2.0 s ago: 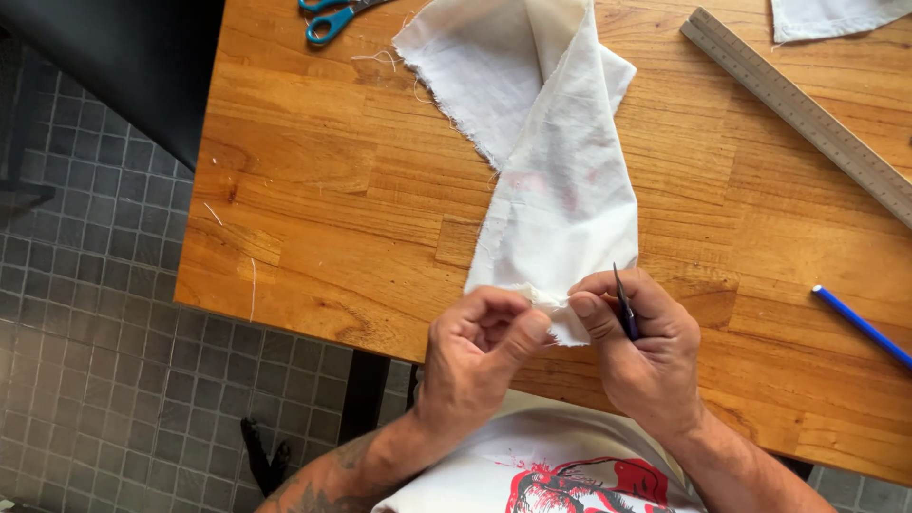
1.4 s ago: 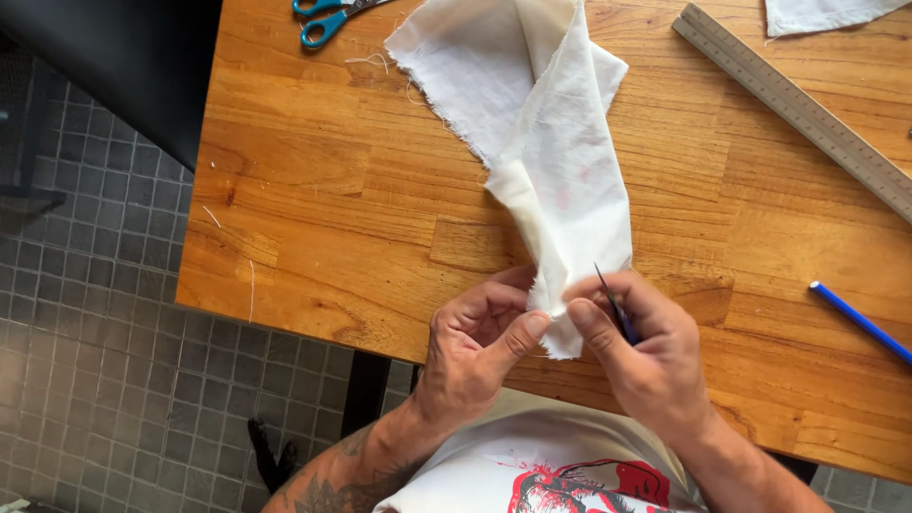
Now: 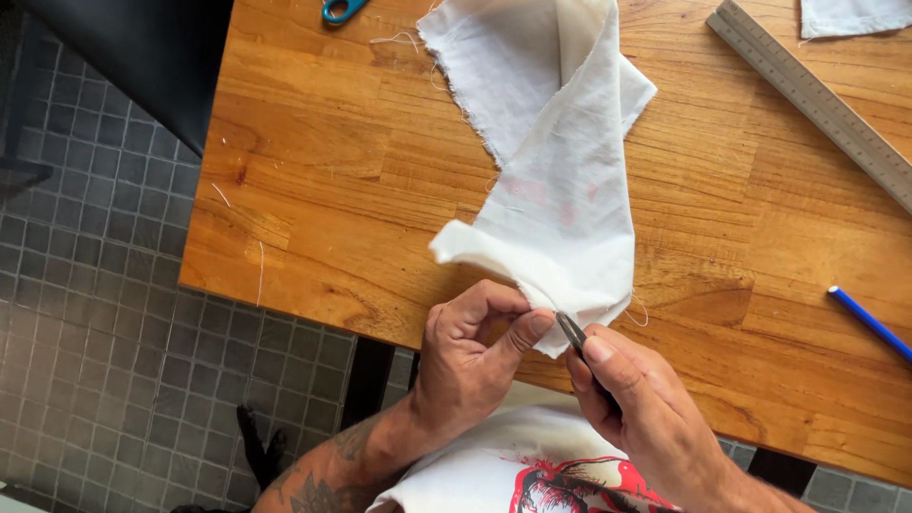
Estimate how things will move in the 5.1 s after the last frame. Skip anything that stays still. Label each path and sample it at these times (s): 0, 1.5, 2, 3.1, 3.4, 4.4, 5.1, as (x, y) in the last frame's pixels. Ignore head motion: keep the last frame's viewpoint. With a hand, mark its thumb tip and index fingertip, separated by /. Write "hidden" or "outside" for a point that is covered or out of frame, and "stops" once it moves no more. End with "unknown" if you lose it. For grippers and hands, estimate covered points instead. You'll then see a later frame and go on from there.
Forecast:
small dark thread snips: (579, 342) (605, 336) (620, 305) (634, 322) (596, 350) (578, 337) (626, 315)
left hand: (547, 319)/(532, 319) (563, 336)/(543, 305) (552, 326)/(542, 316) (549, 317)/(537, 308) (543, 315)/(528, 302) (561, 343)/(541, 308) (560, 345)/(542, 313)
right hand: (587, 340)/(585, 390) (612, 343)/(606, 373) (565, 311)/(568, 318) (590, 316)/(592, 312) (609, 360)/(608, 400) (587, 348)/(599, 392) (580, 322)/(574, 300)

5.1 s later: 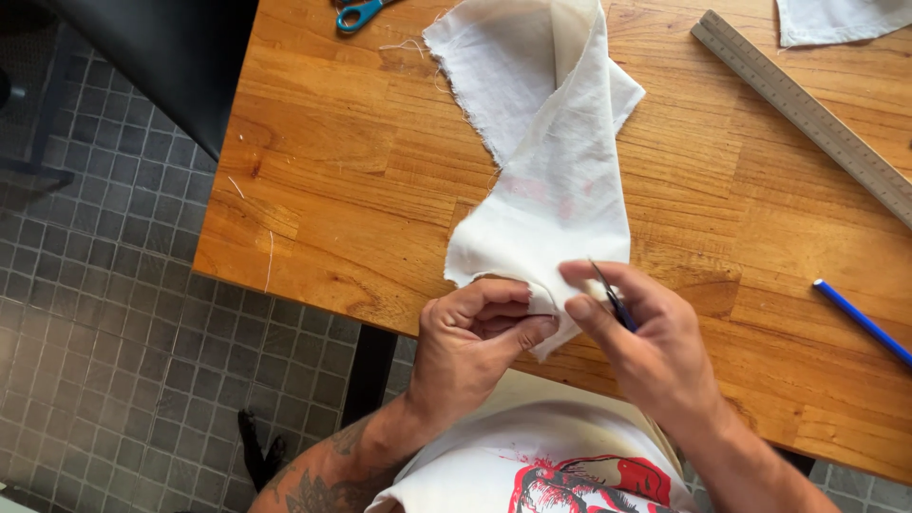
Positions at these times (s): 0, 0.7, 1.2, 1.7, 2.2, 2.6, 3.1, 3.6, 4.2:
small dark thread snips: (616, 301) (620, 294) (611, 315) (599, 291) (609, 285) (580, 326) (565, 324) (560, 315) (565, 316)
left hand: (552, 328)/(535, 298) (535, 296)/(529, 303) (541, 296)/(535, 297) (541, 294)/(536, 291) (548, 293)/(544, 290) (536, 297)/(535, 293) (535, 304)/(534, 296) (551, 322)/(531, 275) (551, 322)/(528, 291)
right hand: (571, 306)/(566, 287) (576, 290)/(581, 305) (572, 303)/(573, 304) (563, 288)/(555, 282) (569, 276)/(570, 285) (594, 328)/(580, 370) (580, 326)/(573, 378) stops

